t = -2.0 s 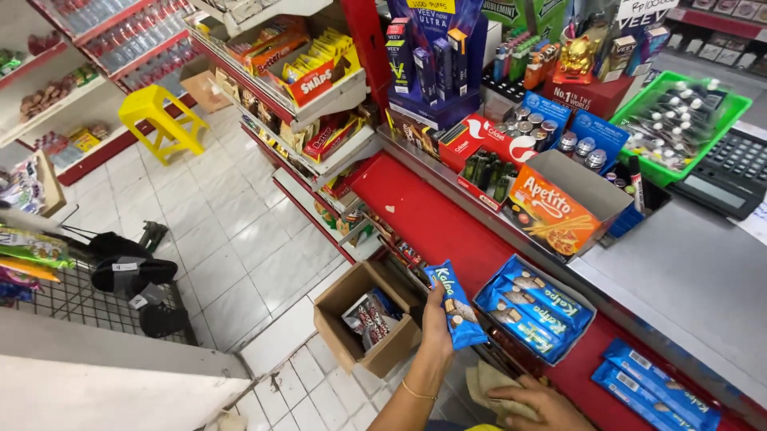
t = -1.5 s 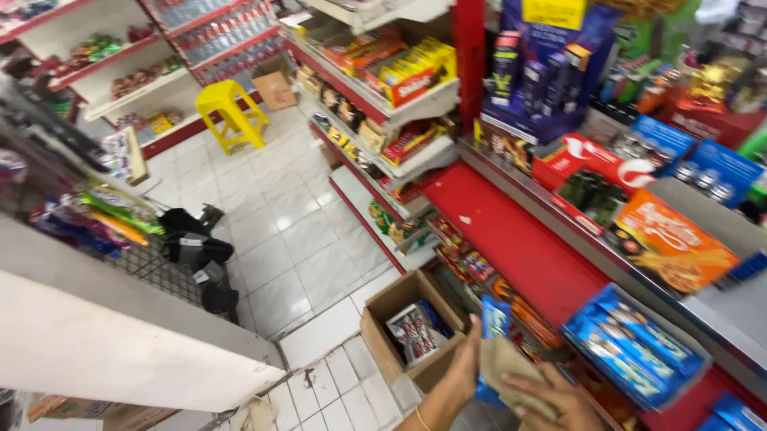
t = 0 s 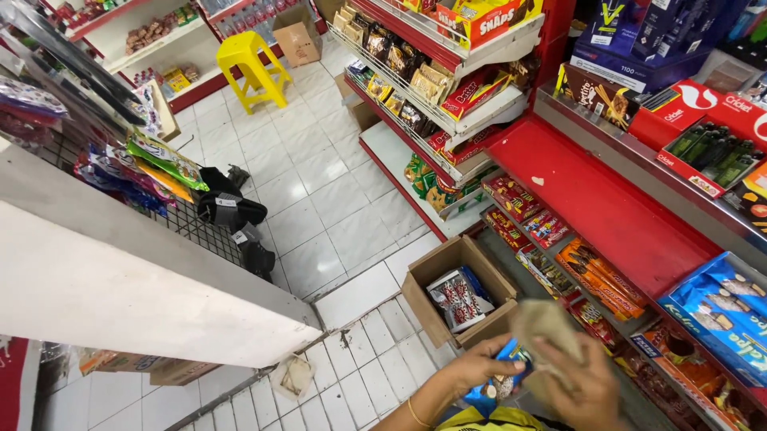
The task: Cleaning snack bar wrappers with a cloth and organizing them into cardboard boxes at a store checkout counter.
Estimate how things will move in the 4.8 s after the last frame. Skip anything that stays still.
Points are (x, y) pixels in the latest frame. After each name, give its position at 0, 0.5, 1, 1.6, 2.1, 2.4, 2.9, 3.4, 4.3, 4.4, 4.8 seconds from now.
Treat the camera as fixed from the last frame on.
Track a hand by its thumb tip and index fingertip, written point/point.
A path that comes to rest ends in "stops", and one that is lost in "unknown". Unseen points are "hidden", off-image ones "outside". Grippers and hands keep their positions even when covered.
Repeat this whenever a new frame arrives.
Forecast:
beige cleaning cloth: (545, 345) (563, 344) outside outside outside outside outside outside (543, 369) (547, 370) (555, 388)
blue Kalpa wafer bar: (501, 377) (513, 333) (606, 304) (716, 354) (722, 342) stops
blue Kalpa wafer bar: hidden hidden hidden hidden (730, 317) (707, 326) (755, 305) (758, 355) (495, 300) (485, 300) (511, 321)
left hand: (521, 365)/(529, 345) (511, 312)/(524, 303) (584, 284)/(586, 276) (687, 329)/(666, 312) (673, 318)/(684, 305) (668, 341)/(700, 325) (709, 321)/(744, 292) (728, 326)/(755, 344) (472, 281)/(496, 281) (462, 280)/(487, 282) (495, 301)/(521, 316)
right hand: (556, 367)/(560, 339) (564, 359)/(571, 335) outside/(663, 425) outside/(747, 429) outside outside outside outside (562, 399)/(533, 365) (558, 396)/(536, 362) (561, 421)/(554, 388)

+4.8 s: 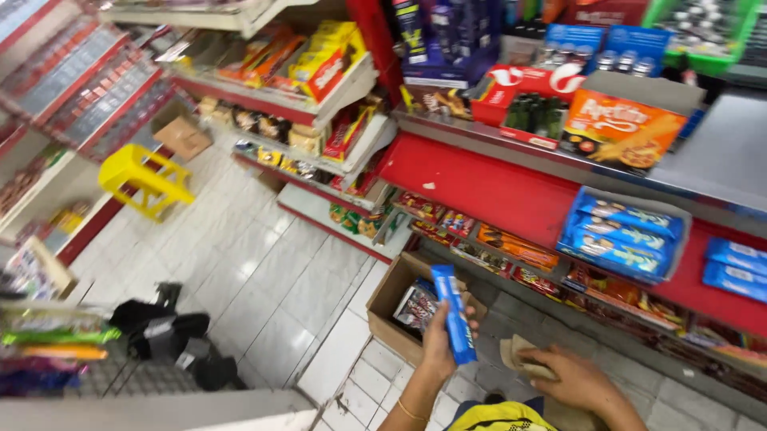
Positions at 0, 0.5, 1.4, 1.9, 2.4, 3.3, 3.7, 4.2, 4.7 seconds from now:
beige cleaning cloth: (523, 356) (583, 407) (765, 413) (727, 338) (708, 305) (634, 217) (741, 284) (600, 262) (494, 331)
blue Kalpa wafer bar: (454, 314) (641, 360) outside stops
blue Kalpa wafer bar: hidden hidden (630, 220) (621, 224) (622, 219) (596, 191) (646, 226) (575, 276) (440, 308)
left hand: (438, 300)/(466, 304) (612, 379)/(618, 334) (682, 285)/(692, 280) (582, 217)/(580, 220) (598, 202)/(604, 219) (595, 199)/(603, 200) (605, 213)/(612, 213) (550, 259)/(558, 254) (404, 291)/(422, 291)
right hand: (538, 384)/(522, 356) (585, 422)/(572, 396) outside/(755, 406) (719, 338)/(721, 303) (711, 292)/(724, 267) (633, 245)/(632, 216) (713, 293)/(717, 272) (602, 280)/(584, 249) (493, 341)/(473, 319)

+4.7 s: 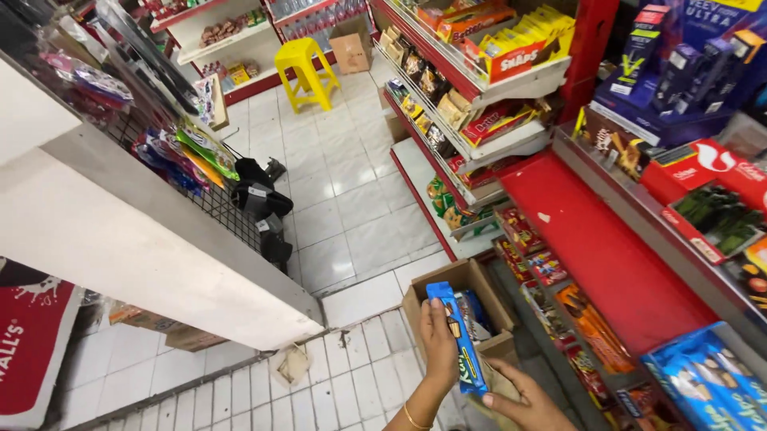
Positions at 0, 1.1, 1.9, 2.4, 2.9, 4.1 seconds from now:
beige cleaning cloth: (497, 393) outside outside outside outside (600, 340)
blue Kalpa wafer bar: (458, 339) outside outside outside stops
blue Kalpa wafer bar: hidden hidden (731, 388) (693, 375) (719, 393) (612, 261)
left hand: (434, 303)/(450, 313) (594, 416)/(590, 398) outside (652, 383)/(674, 371) (710, 411)/(715, 391) (596, 240)/(612, 267)
right hand: (490, 401)/(484, 367) outside outside outside outside (598, 369)/(594, 341)

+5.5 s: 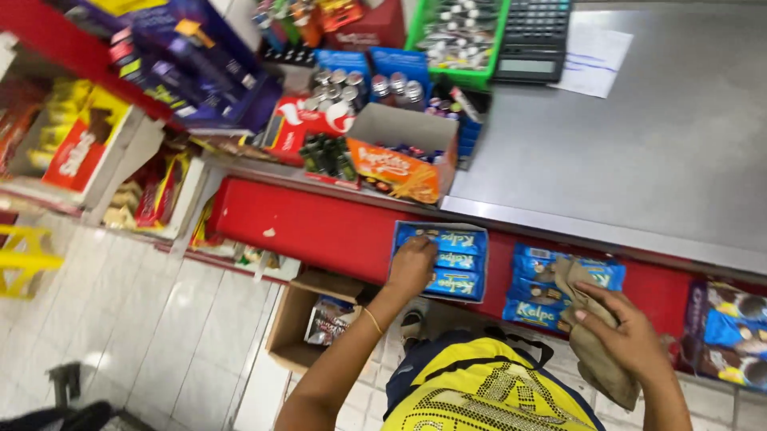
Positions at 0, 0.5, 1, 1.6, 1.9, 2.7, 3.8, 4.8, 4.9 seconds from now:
beige cleaning cloth: (596, 335) (507, 310) (489, 290) (471, 207) (328, 276) (342, 349) hidden (552, 298) (547, 321)
blue Kalpa wafer bar: (446, 238) (452, 246) (459, 245) (330, 276) (289, 271) (278, 350) (401, 354) hidden hidden
left hand: (435, 260)/(437, 256) (432, 261)/(432, 239) (442, 267)/(442, 237) (347, 306)/(351, 290) (310, 327)/(312, 297) (273, 351)/(290, 325) (406, 353)/(399, 330) (421, 356)/(427, 346) (414, 328)/(420, 322)
right hand: (579, 318)/(578, 287) (496, 315)/(493, 286) (487, 310)/(487, 284) (466, 238)/(455, 206) (349, 305)/(333, 284) (335, 354)/(321, 327) unknown

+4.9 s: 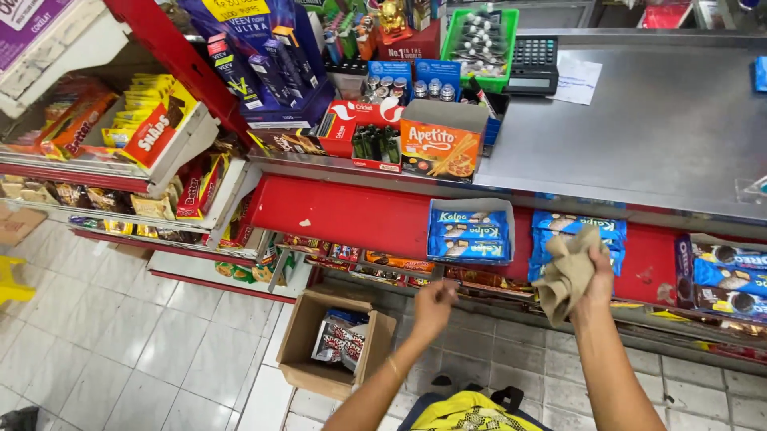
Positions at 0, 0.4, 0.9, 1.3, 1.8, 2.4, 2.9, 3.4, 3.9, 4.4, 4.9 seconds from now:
beige cleaning cloth: (567, 273) (597, 346) (648, 386) (489, 287) (509, 270) (620, 390) (662, 340) (599, 285) (592, 283) (596, 263) (523, 225)
blue Kalpa wafer bar: (469, 249) (476, 244) (485, 235) (492, 264) (479, 297) (608, 266) (629, 256) (605, 218) stops
blue Kalpa wafer bar: hidden hidden hidden hidden hidden hidden (481, 228) (481, 228) (476, 223) (540, 192) (512, 189)
left hand: (453, 291)/(458, 285) (455, 249)/(454, 236) (473, 253)/(472, 239) (466, 250)/(492, 265) (475, 302)/(481, 296) (561, 287)/(577, 272) (569, 277)/(578, 266) (461, 238)/(464, 223) (457, 257)/(459, 237) (516, 188)/(529, 207) (490, 192)/(497, 207)
right hand: (589, 249)/(584, 242) (624, 326)/(607, 319) (705, 388)/(671, 350) (500, 317)/(513, 287) (501, 286)/(499, 267) (653, 360)/(645, 355) (663, 313)/(659, 302) (593, 284)/(584, 266) (587, 285)/(582, 267) (600, 245)/(601, 229) (514, 252)/(513, 226)

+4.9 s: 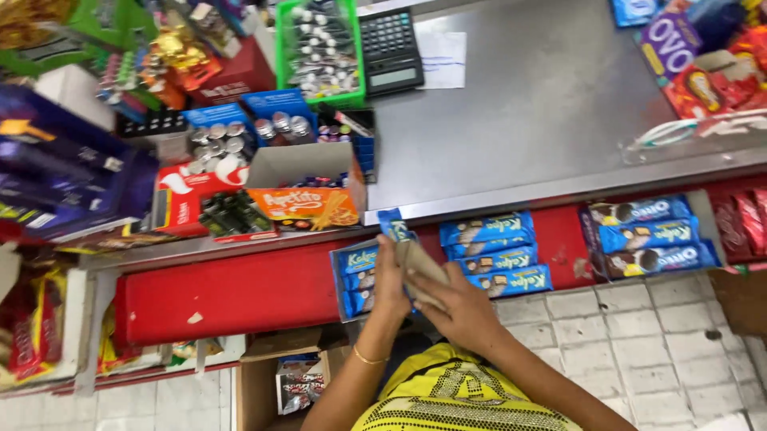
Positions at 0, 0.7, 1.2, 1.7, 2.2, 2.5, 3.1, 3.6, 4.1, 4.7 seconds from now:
beige cleaning cloth: (424, 271) (587, 316) (541, 297) (492, 279) (499, 282) (460, 248) (429, 294) (483, 287) (518, 272) (536, 278)
blue Kalpa wafer bar: (397, 239) (529, 254) (514, 256) stops
blue Kalpa wafer bar: hidden hidden (386, 268) (392, 266) (377, 265) (435, 273) (389, 256) (362, 281) (401, 264) (407, 271)
left hand: (381, 234)/(398, 235) (505, 276)/(518, 233) (459, 252)/(466, 240) (390, 302)/(390, 275) (398, 267)/(395, 245) (420, 248)/(426, 244) (359, 241)/(387, 243) (352, 258)/(349, 248) (399, 276)/(404, 246) (404, 295)/(413, 275)
right hand: (423, 306)/(414, 276) (565, 314)/(569, 290) (529, 309)/(528, 285) (489, 299)/(486, 274) (487, 289)/(482, 262) (457, 273)/(455, 238) (439, 332)/(425, 302) (487, 317)/(472, 290) (520, 305)/(510, 269) (532, 305)/(526, 270)

